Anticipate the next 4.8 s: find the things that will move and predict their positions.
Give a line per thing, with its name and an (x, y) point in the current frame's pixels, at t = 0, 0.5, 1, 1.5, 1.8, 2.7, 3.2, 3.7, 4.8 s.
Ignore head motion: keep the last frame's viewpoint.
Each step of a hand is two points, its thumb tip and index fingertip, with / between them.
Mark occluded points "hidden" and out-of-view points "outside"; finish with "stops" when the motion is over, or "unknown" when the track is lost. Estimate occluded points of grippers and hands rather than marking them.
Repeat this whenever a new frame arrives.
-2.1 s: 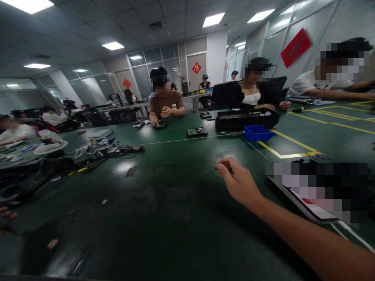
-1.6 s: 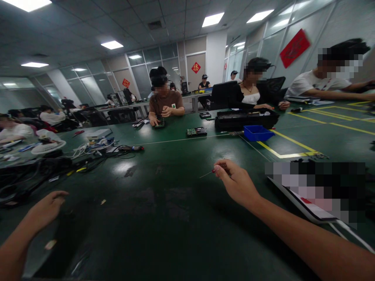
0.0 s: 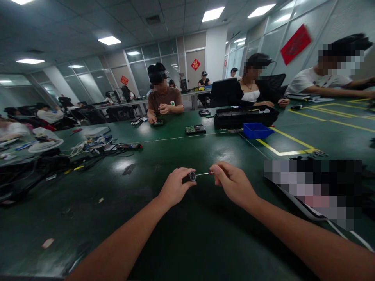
small red-handled screwdriver: (210, 173) (211, 173) (215, 167) (211, 170) (212, 168) (211, 168) (212, 168) (210, 172) (214, 166)
right hand: (214, 168)/(209, 173) (215, 166)/(211, 163) (221, 158)/(217, 163) (215, 164)/(212, 167) (216, 161)/(213, 164) (214, 162)/(212, 166) (215, 160)/(213, 166) (213, 166)/(209, 172) (219, 158)/(218, 163)

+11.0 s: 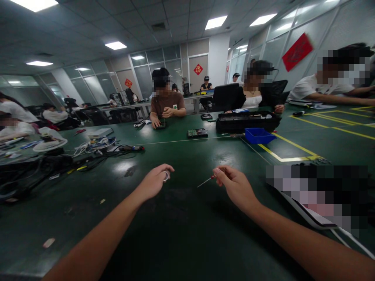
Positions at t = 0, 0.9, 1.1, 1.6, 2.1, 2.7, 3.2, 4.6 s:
small black flashlight: (166, 176) (193, 181) (191, 178) (189, 176) (189, 177) (191, 178) (193, 180) (192, 181)
left hand: (167, 173)/(174, 172) (194, 186)/(199, 175) (193, 184)/(196, 173) (192, 181)/(194, 169) (192, 182)/(195, 170) (194, 184)/(196, 172) stops

